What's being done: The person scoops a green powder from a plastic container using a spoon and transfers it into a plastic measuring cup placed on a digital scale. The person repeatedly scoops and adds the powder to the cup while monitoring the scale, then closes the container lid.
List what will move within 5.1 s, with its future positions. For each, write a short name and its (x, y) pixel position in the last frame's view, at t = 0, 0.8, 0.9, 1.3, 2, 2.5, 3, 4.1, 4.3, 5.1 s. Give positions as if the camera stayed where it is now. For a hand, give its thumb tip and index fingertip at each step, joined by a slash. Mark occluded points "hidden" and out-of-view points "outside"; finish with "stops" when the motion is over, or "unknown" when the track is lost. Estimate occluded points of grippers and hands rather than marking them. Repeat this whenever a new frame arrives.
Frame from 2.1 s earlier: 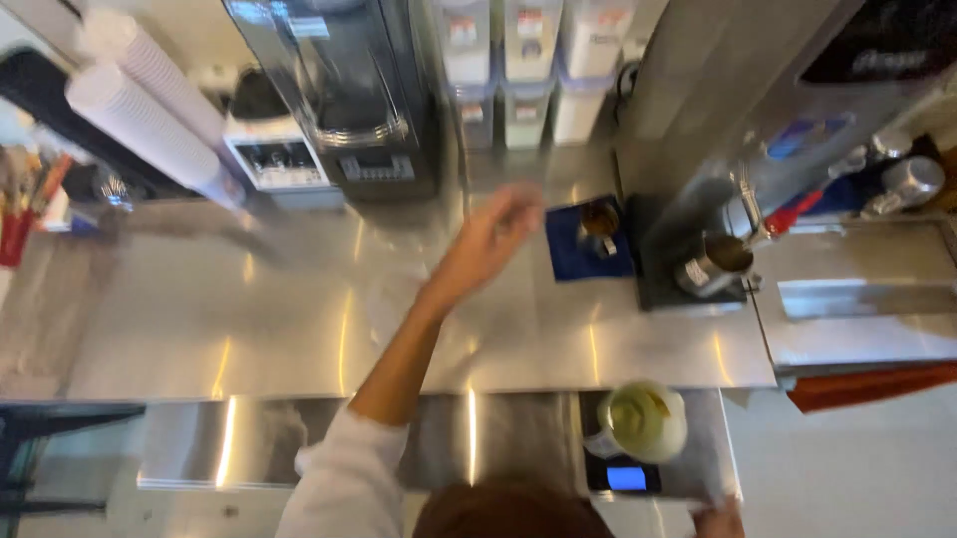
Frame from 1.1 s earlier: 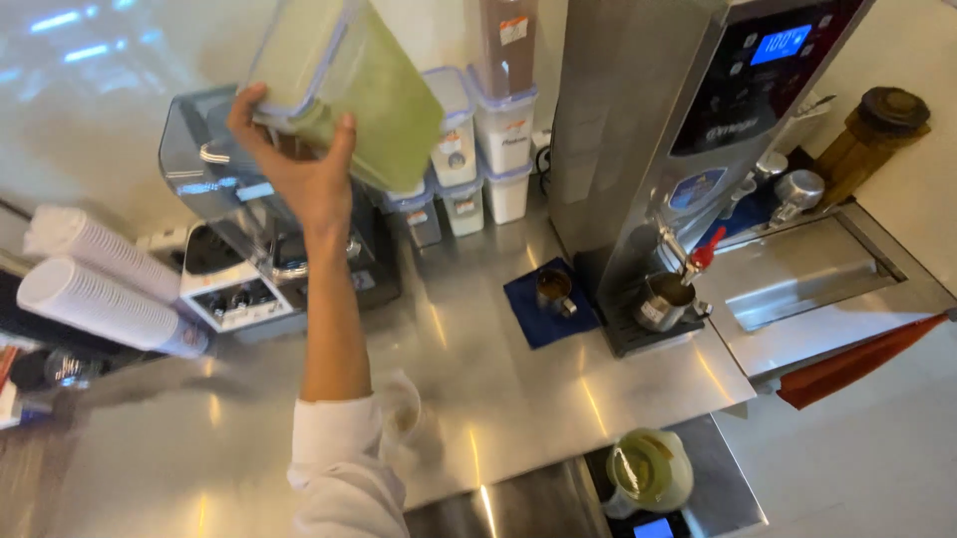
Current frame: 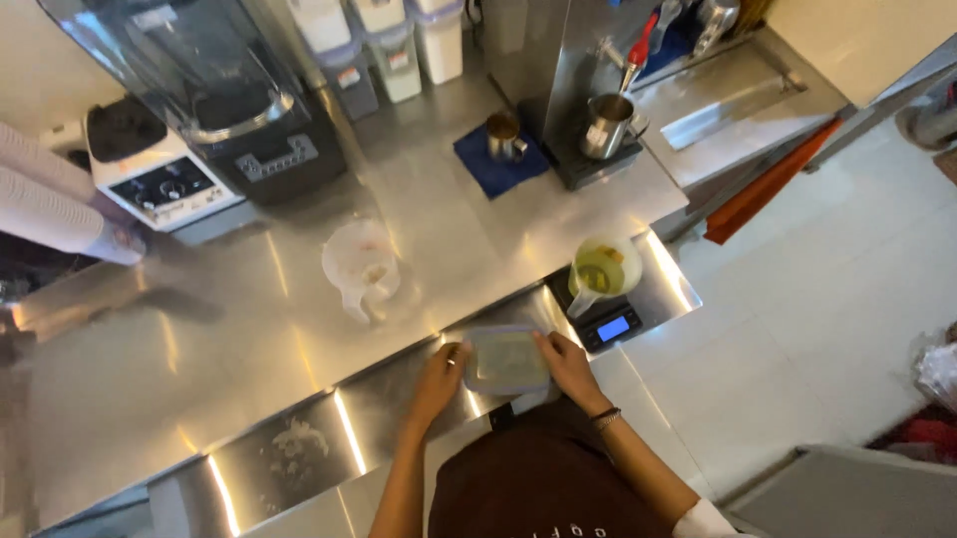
plastic container of green powder: (508, 368) (504, 365) (502, 369) (496, 355) (521, 358) (521, 356) stops
clear clip-on container lid: (505, 360) (505, 357) (504, 364) (496, 350) (521, 351) (521, 349) (519, 288) (491, 252) (502, 243) (502, 243)
left hand: (468, 345)/(465, 347) (462, 348)/(463, 367) (464, 364)/(464, 401) (469, 339)/(461, 362) (504, 346)/(489, 367) (514, 338)/(502, 358) (498, 296)/(477, 328) (470, 291)/(469, 272) (484, 280)/(476, 262) (526, 419)/(497, 378)
right hand: (534, 335)/(538, 351) (523, 321)/(547, 340) (509, 321)/(540, 329) (514, 307)/(539, 328) (529, 325)/(536, 337) (525, 322)/(531, 334) (571, 274)/(570, 287) (522, 360)/(530, 371) (523, 362)/(529, 373) (524, 344)/(534, 358)

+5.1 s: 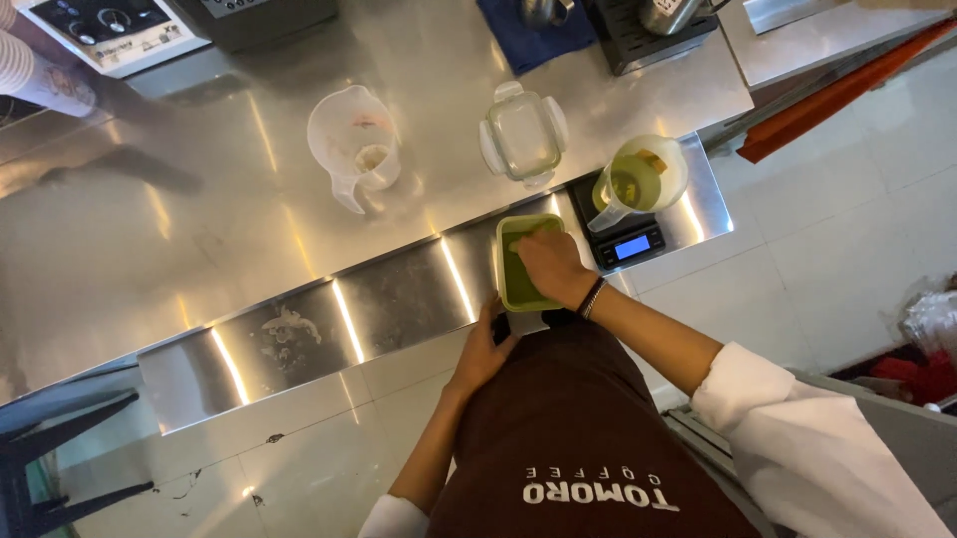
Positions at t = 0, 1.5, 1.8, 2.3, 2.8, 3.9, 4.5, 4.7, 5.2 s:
plastic container of green powder: (529, 263) (585, 231) (617, 209) (593, 226) (574, 242) (566, 237) (571, 235) (562, 239) (553, 232)
small plastic measuring spoon: hidden (555, 262) (580, 218) (568, 243) (573, 257) stops
left hand: (525, 333)/(499, 288) (598, 240)/(538, 259) (616, 221)/(558, 242) (607, 231)/(546, 254) (597, 254)/(539, 267) (582, 255)/(532, 271) (589, 248)/(538, 268) (581, 252)/(538, 270) (576, 247)/(536, 264)
right hand: (532, 254)/(542, 271) (599, 240)/(593, 246) (645, 184)/(642, 197) (610, 233)/(626, 249) (686, 235)/(685, 242) (678, 193)/(680, 210) (756, 172)/(751, 199) (689, 240)/(676, 243) (543, 265)/(564, 261)

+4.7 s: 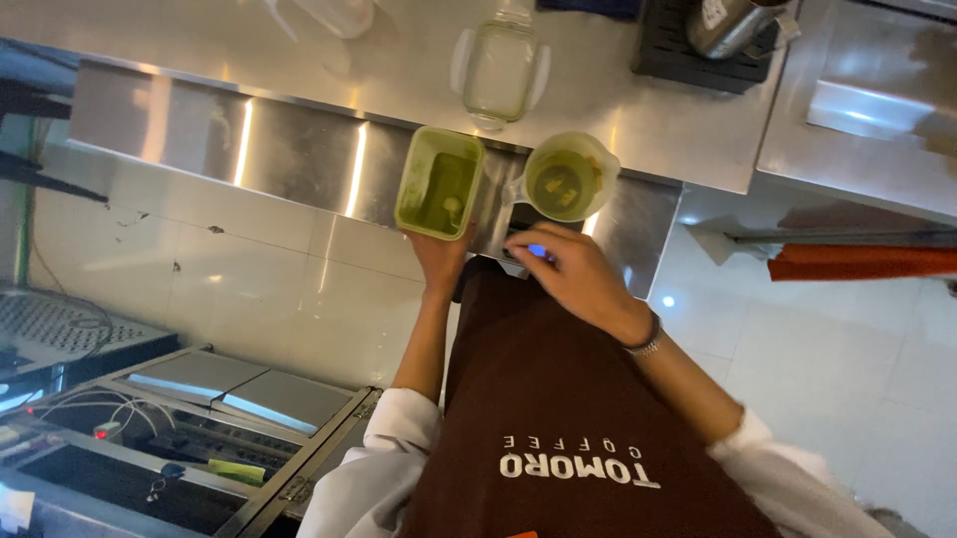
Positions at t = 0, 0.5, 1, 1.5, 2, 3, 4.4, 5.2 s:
small plastic measuring spoon: (452, 212) (446, 210) (441, 208) (436, 206) (450, 203) (551, 167) (583, 189) (508, 165)
left hand: (473, 218)/(418, 205) (475, 211)/(426, 201) (472, 210)/(417, 199) (476, 206)/(412, 194) (472, 214)/(406, 203) (474, 214)/(399, 176) (463, 230)/(391, 200) (476, 227)/(393, 165)
right hand: (518, 251)/(506, 246) (426, 204)/(445, 213) (429, 185)/(438, 202) (443, 205)/(464, 221) (486, 199)/(494, 231) (600, 193)/(591, 190) (623, 222)/(612, 212) (565, 181)/(554, 172)

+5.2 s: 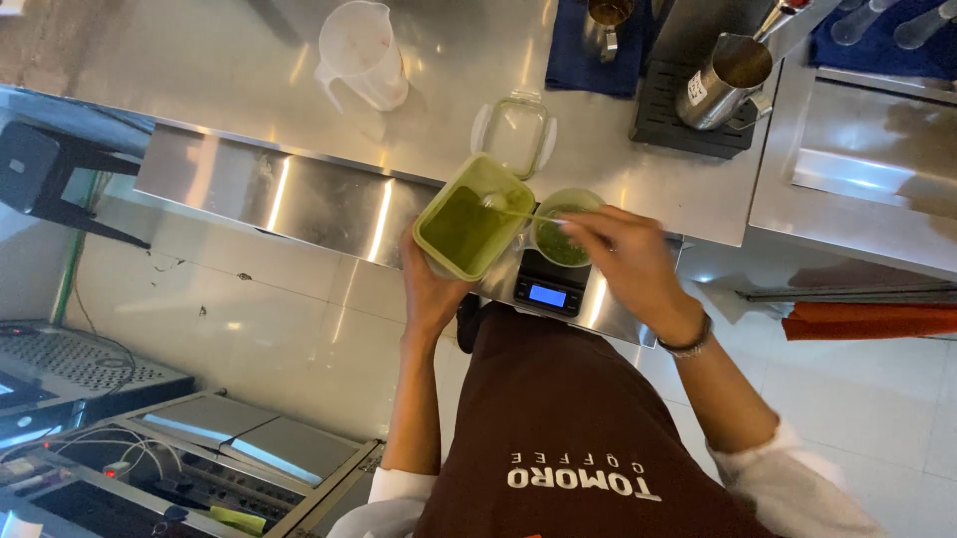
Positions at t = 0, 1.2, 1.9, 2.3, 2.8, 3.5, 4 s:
plastic container of green powder: (473, 218) (476, 177) (477, 176) (481, 191) (464, 202) (460, 194) (476, 200)
small plastic measuring spoon: (519, 212) (454, 200) (520, 192) (591, 224) (577, 239) (590, 233) (479, 192)
left hand: (490, 266)/(420, 212) (476, 221)/(437, 152) (482, 227)/(431, 156) (490, 243)/(438, 177) (479, 256)/(419, 190) (476, 244)/(420, 181) (485, 253)/(432, 184)
right hand: (568, 225)/(558, 218) (478, 211)/(465, 225) (563, 222)/(548, 230) (632, 260)/(618, 280) (592, 266)/(590, 259) (621, 266)/(612, 267) (497, 205)/(494, 206)

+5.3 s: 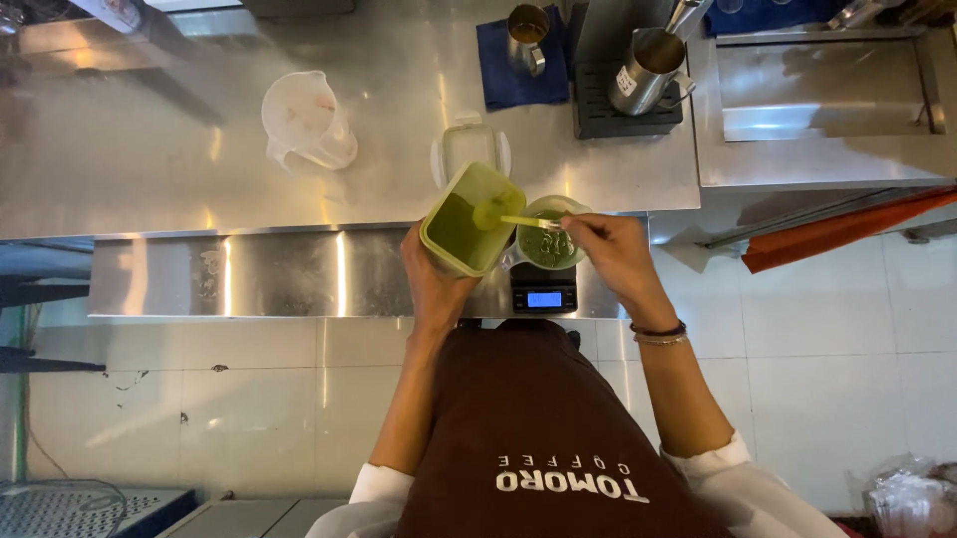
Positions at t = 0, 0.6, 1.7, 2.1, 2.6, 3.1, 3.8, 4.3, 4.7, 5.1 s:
small plastic measuring spoon: (514, 220) (567, 235) (548, 220) (475, 232) (482, 247) (488, 231) (512, 211) (578, 229) (567, 235) (565, 237)
left hand: (493, 266)/(427, 214) (486, 275)/(418, 227) (482, 283)/(417, 233) (488, 277)/(428, 226) (492, 266)/(436, 221) (497, 262)/(439, 211) (500, 255)/(438, 205) (489, 263)/(422, 220) stops
right hand: (568, 224)/(559, 229) (598, 251)/(593, 252) (600, 246)/(588, 241) (481, 229)/(499, 247) (484, 248)/(494, 266) (529, 229)/(518, 239) (565, 213)/(551, 211) (616, 249)/(607, 246) (597, 260)/(591, 253) (598, 263)/(593, 256)

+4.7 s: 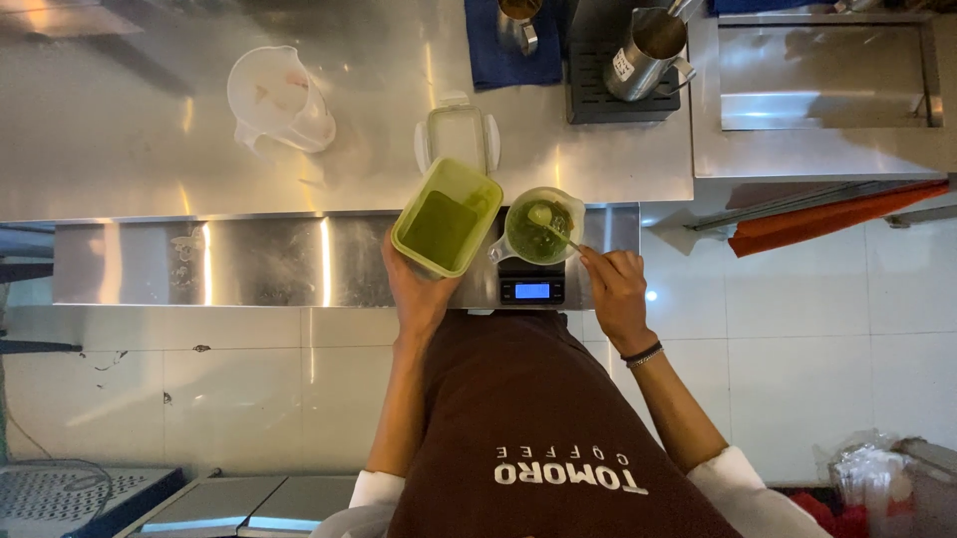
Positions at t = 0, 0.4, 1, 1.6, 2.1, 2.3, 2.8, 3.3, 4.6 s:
plastic container of green powder: (446, 218) (447, 220) (454, 226) (463, 233) (464, 226) (463, 222) (462, 220) (471, 207) (441, 215)
small plastic measuring spoon: (556, 230) (555, 233) (554, 212) (474, 226) (456, 258) (452, 256) (449, 246) (489, 218) (555, 231)
left hand: (474, 262)/(397, 219) (476, 265)/(399, 220) (475, 270)/(411, 218) (481, 279)/(423, 227) (476, 265)/(412, 222) (475, 260)/(411, 222) (476, 258)/(413, 222) (480, 250)/(421, 206) (467, 261)/(393, 219)
right hand: (587, 258)/(581, 250) (588, 261)/(583, 253) (611, 238)/(596, 236) (477, 234)/(496, 245) (465, 253)/(484, 277) (459, 244)/(476, 278) (480, 246)/(469, 252) (536, 227)/(525, 232) (587, 262)/(582, 253)

